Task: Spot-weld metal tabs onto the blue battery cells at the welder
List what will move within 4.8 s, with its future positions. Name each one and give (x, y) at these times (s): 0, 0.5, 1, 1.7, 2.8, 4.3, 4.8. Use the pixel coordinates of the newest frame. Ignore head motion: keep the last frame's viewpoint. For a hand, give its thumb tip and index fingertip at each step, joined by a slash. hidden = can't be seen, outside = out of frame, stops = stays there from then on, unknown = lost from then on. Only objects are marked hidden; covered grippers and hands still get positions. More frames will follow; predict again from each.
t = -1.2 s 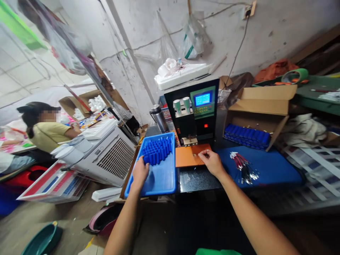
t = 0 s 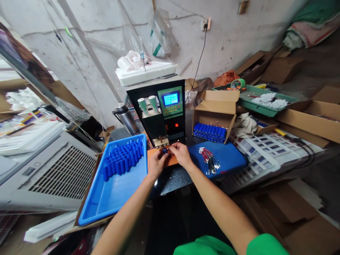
red and black wire lead with metal tabs: (168, 147) (166, 147) (166, 148) (166, 147) (172, 150) stops
left hand: (169, 153)/(169, 149) (168, 153)/(169, 148) (168, 153)/(168, 148) (168, 153)/(169, 147) (164, 160)/(164, 161) (168, 161)/(169, 152) (169, 153)/(168, 152)
right hand: (170, 146)/(169, 148) (167, 147)/(167, 149) (166, 147)/(166, 148) (166, 147)/(166, 148) (171, 149)/(173, 153) (176, 149)/(177, 151) (175, 149)/(176, 152)

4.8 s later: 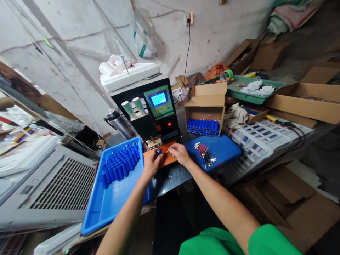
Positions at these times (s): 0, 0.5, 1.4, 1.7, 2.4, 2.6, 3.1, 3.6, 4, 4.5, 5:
blue battery cell: (159, 152) (159, 153) (158, 152) (158, 152) (160, 152) (165, 153) (191, 135) (215, 120) (214, 121) (215, 119) (214, 124)
red and black wire lead with metal tabs: (166, 152) (165, 149) (161, 148) (161, 148) (162, 151) (167, 153) (195, 139) hidden hidden hidden hidden
left hand: (164, 153)/(163, 153) (163, 153)/(163, 152) (163, 153)/(164, 150) (163, 153)/(164, 151) (163, 155)/(164, 153) (163, 156)/(164, 153) (167, 156)/(168, 150) (168, 157)/(169, 154) stops
right hand: (169, 149)/(171, 152) (166, 146)/(167, 149) (162, 147)/(162, 150) (162, 147)/(161, 149) (161, 153)/(162, 153) (161, 153)/(163, 158) (193, 137)/(193, 134) (215, 125)/(215, 119) (213, 125)/(215, 120) (214, 124)/(216, 121) (214, 128)/(215, 123)

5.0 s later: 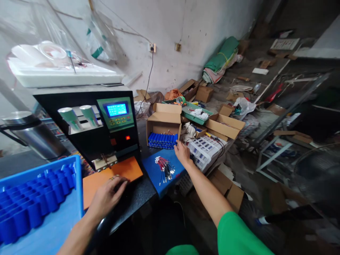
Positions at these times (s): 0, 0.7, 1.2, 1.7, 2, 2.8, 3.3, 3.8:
red and black wire lead with metal tabs: hidden hidden (162, 157) (168, 147) (168, 144) (125, 175) (115, 182) (121, 186)
left hand: (127, 183)/(128, 182) (127, 183)/(128, 182) (127, 183)/(128, 183) (127, 183)/(128, 183) (127, 183)/(128, 182) (124, 183)/(126, 181) (116, 183)/(116, 188) (96, 198)/(100, 199)
right hand: (175, 146)/(175, 141) (161, 158)/(159, 159) (162, 153)/(164, 156) (167, 144)/(168, 146) (167, 140)/(167, 142) (129, 165)/(131, 167) (118, 180)/(119, 178) (120, 181)/(123, 183)

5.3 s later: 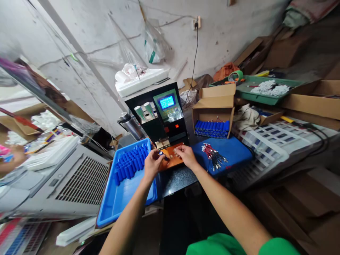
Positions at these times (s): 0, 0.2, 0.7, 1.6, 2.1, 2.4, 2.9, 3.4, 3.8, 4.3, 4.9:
blue battery cell: (160, 154) (163, 153) (166, 153) (167, 151) stops
left hand: (165, 154)/(161, 152) (169, 155)/(168, 155) (171, 155)/(170, 155) (172, 153)/(172, 150) (171, 153)/(172, 150) (171, 153)/(172, 150) (172, 153)/(172, 149) (171, 154)/(171, 151) (167, 158)/(168, 159) (170, 157)/(171, 160) (170, 158)/(171, 157)
right hand: (174, 149)/(175, 151) (174, 148)/(175, 151) (174, 148)/(175, 150) (170, 146)/(170, 149) (168, 147)/(167, 148) (167, 147)/(167, 149) (168, 147)/(168, 149) (171, 150)/(176, 154) (174, 147)/(176, 151) (171, 154)/(172, 155) (171, 153)/(172, 155)

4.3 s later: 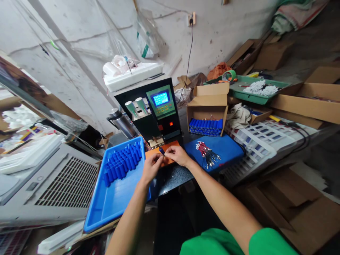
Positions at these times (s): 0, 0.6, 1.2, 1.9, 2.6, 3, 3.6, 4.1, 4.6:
red and black wire lead with metal tabs: (164, 155) (164, 154) (165, 155) (171, 152) (170, 150) (170, 147) (169, 148) (168, 147) (164, 147)
left hand: (164, 156)/(165, 159) (164, 157)/(165, 157) (162, 156)/(161, 156) (166, 157)/(165, 154) (165, 154)/(164, 150) (163, 153)/(163, 150) (165, 154)/(165, 151) (164, 152)/(164, 148) (164, 153)/(164, 147)
right hand: (165, 153)/(167, 154) (165, 152)/(166, 155) (165, 150)/(169, 154) (169, 148)/(171, 151) (169, 146)/(172, 149) (170, 145)/(173, 149) (169, 146)/(171, 149) (169, 145)/(170, 150) (165, 146)/(165, 150)

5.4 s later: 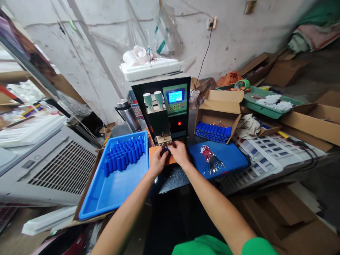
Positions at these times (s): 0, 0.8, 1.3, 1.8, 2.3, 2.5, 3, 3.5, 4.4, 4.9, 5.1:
blue battery cell: (165, 149) (165, 149) (166, 149) (181, 147) (224, 125) (223, 125) hidden hidden hidden hidden hidden
red and black wire lead with metal tabs: (168, 145) (168, 145) (169, 147) (185, 145) hidden hidden hidden hidden hidden hidden hidden
red and black wire lead with metal tabs: hidden hidden hidden hidden hidden hidden hidden hidden (201, 137) (196, 133) (186, 139)
left hand: (169, 151)/(170, 144) (169, 151)/(170, 144) (169, 152)/(170, 147) (172, 152)/(170, 148) (173, 153)/(173, 153) (173, 153)/(173, 153) (174, 154)/(174, 154) (174, 153)/(174, 154) (174, 154)/(174, 155) (171, 152)/(172, 150) (172, 154)/(172, 150)
right hand: (169, 145)/(170, 149) (168, 145)/(170, 148) (169, 146)/(169, 150) (184, 142)/(182, 144) (223, 130)/(223, 125) (222, 130)/(222, 125) (219, 133)/(219, 129) (205, 141)/(204, 142) (199, 132)/(200, 135) (197, 126)/(197, 128) (186, 133)/(188, 134)

